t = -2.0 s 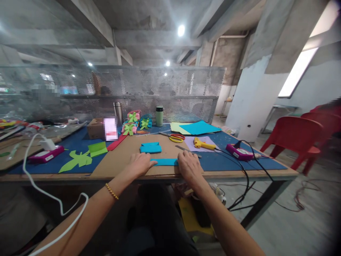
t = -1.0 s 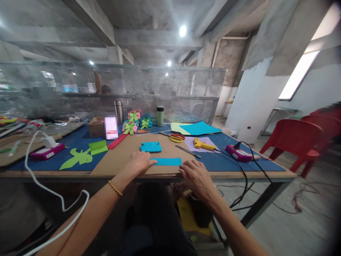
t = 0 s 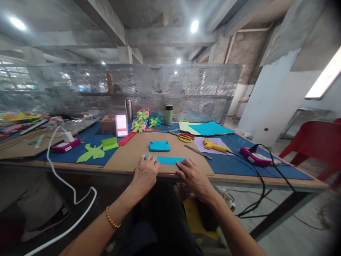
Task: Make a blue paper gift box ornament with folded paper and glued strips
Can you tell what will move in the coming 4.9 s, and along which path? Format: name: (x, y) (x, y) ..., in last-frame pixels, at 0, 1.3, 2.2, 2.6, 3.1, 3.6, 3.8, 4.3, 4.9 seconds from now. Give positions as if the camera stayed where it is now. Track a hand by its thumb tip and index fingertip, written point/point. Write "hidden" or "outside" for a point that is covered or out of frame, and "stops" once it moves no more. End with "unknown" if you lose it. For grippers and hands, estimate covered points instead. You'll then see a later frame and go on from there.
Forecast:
left hand: (155, 166)/(158, 168) (157, 170)/(152, 166) (177, 177)/(174, 165) (177, 176)/(174, 167) (176, 178)/(174, 166) (176, 178)/(173, 167) (176, 177)/(173, 167) (178, 167)/(172, 168) (187, 165)/(181, 166)
right hand: (177, 170)/(175, 166) (177, 172)/(175, 167) (174, 174)/(175, 168) (177, 173)/(180, 172) (193, 171)/(194, 172) (180, 163)/(189, 168) (181, 165)/(190, 169) (188, 166)/(197, 169) (187, 165)/(196, 171)

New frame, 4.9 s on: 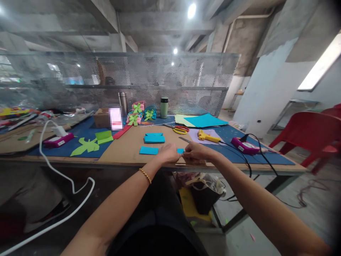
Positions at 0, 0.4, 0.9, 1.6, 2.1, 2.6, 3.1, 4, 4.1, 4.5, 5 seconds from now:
metal craft knife: (187, 142) (187, 142) (187, 142) (187, 142) (187, 142) (196, 139) (208, 151) (212, 151) (213, 150) (215, 155) (204, 153)
left hand: (181, 155)/(175, 156) (180, 155)/(175, 155) (172, 155)/(171, 156) (139, 153)/(137, 157) (170, 165)/(170, 152) (167, 158)/(168, 152) unknown
right hand: (181, 155)/(189, 160) (183, 155)/(190, 159) (183, 155)/(191, 158) (184, 155)/(191, 158) (186, 154)/(191, 158) (195, 143)/(195, 145) (202, 155)/(204, 159) (199, 156)/(200, 160) (199, 156)/(199, 159) (202, 159)/(200, 162) (195, 160)/(192, 160)

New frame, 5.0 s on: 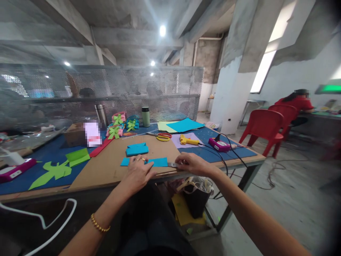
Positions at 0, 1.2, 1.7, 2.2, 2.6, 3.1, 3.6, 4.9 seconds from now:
blue paper strip: (148, 162) (146, 162) (148, 162) (149, 164) (154, 164) (154, 164) (152, 164) (148, 164)
metal craft knife: (172, 164) (168, 168) (165, 169) (168, 168) (169, 167) (168, 168) (164, 169) (154, 171)
left hand: (156, 170)/(155, 166) (152, 163)/(161, 160) (145, 161)/(152, 156) (148, 176)/(146, 167) (149, 165)/(158, 161) (149, 164)/(158, 160) (144, 166)/(158, 161) (135, 167)/(143, 164)
right hand: (178, 165)/(176, 166) (174, 171)/(168, 170) (171, 171)/(167, 172) (174, 168)/(171, 171) (175, 168)/(172, 171) (175, 169)/(170, 171) (171, 171)/(166, 172) (164, 173)/(159, 174)

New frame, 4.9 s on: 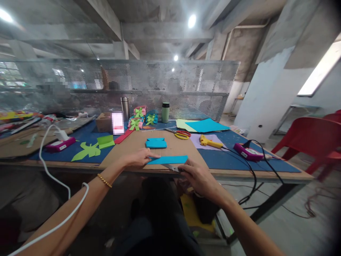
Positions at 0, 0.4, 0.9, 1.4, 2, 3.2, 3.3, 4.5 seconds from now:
blue paper strip: (166, 160) (166, 160) (166, 160) (165, 161) (164, 161) (168, 163) (168, 163) (174, 149)
metal craft knife: (173, 168) (168, 168) (164, 167) (160, 167) (154, 168) (197, 149) stops
left hand: (153, 159)/(161, 158) (153, 159)/(161, 158) (149, 159)/(161, 158) (152, 159)/(161, 155) (152, 161)/(162, 153) (160, 173)/(161, 157) (160, 175)/(162, 158) (107, 145)/(108, 146)
right hand: (182, 171)/(176, 171) (177, 171)/(173, 171) (172, 170)/(167, 170) (169, 171)/(165, 171) (163, 170)/(160, 170) (203, 152)/(202, 154) (200, 152)/(200, 154) (187, 151)/(184, 153)

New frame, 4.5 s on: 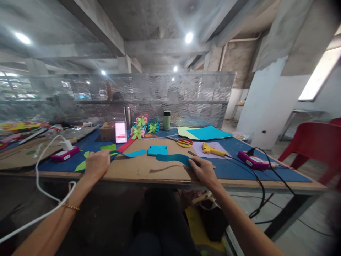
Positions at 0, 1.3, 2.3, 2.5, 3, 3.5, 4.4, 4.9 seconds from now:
blue paper strip: (176, 158) (162, 166) (169, 168) (169, 168) (169, 168) (169, 168) (169, 168) (174, 168)
left hand: (109, 154)/(111, 155) (142, 166)/(149, 161) (158, 168)/(158, 171) (156, 167)/(156, 170) (156, 165)/(155, 169) (156, 165)/(155, 167) (158, 165)/(155, 167) (160, 165)/(161, 167)
right hand: (189, 160)/(186, 162) (184, 169)/(177, 169) (182, 170)/(182, 174) (182, 171)/(182, 174) (184, 169)/(185, 172) (183, 169)/(184, 170) (185, 169)/(187, 169) (191, 169)/(190, 169)

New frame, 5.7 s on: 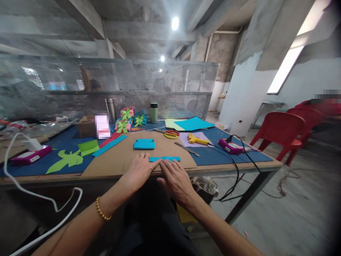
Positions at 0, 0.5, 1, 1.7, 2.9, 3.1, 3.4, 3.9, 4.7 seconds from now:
left hand: (149, 165)/(160, 159) (147, 166)/(160, 158) (148, 166)/(157, 159) (140, 167)/(145, 159) (144, 159)/(144, 163) (144, 159)/(143, 163) (146, 158)/(145, 161) (144, 155)/(145, 157) (144, 157)/(145, 156)
right hand: (157, 178)/(159, 163) (177, 173)/(177, 161) (157, 175)/(157, 160) (158, 176)/(157, 162) (163, 168)/(162, 165) (167, 162)/(166, 162) (167, 160)/(169, 164) (168, 155)/(168, 157) (168, 156)/(170, 156)

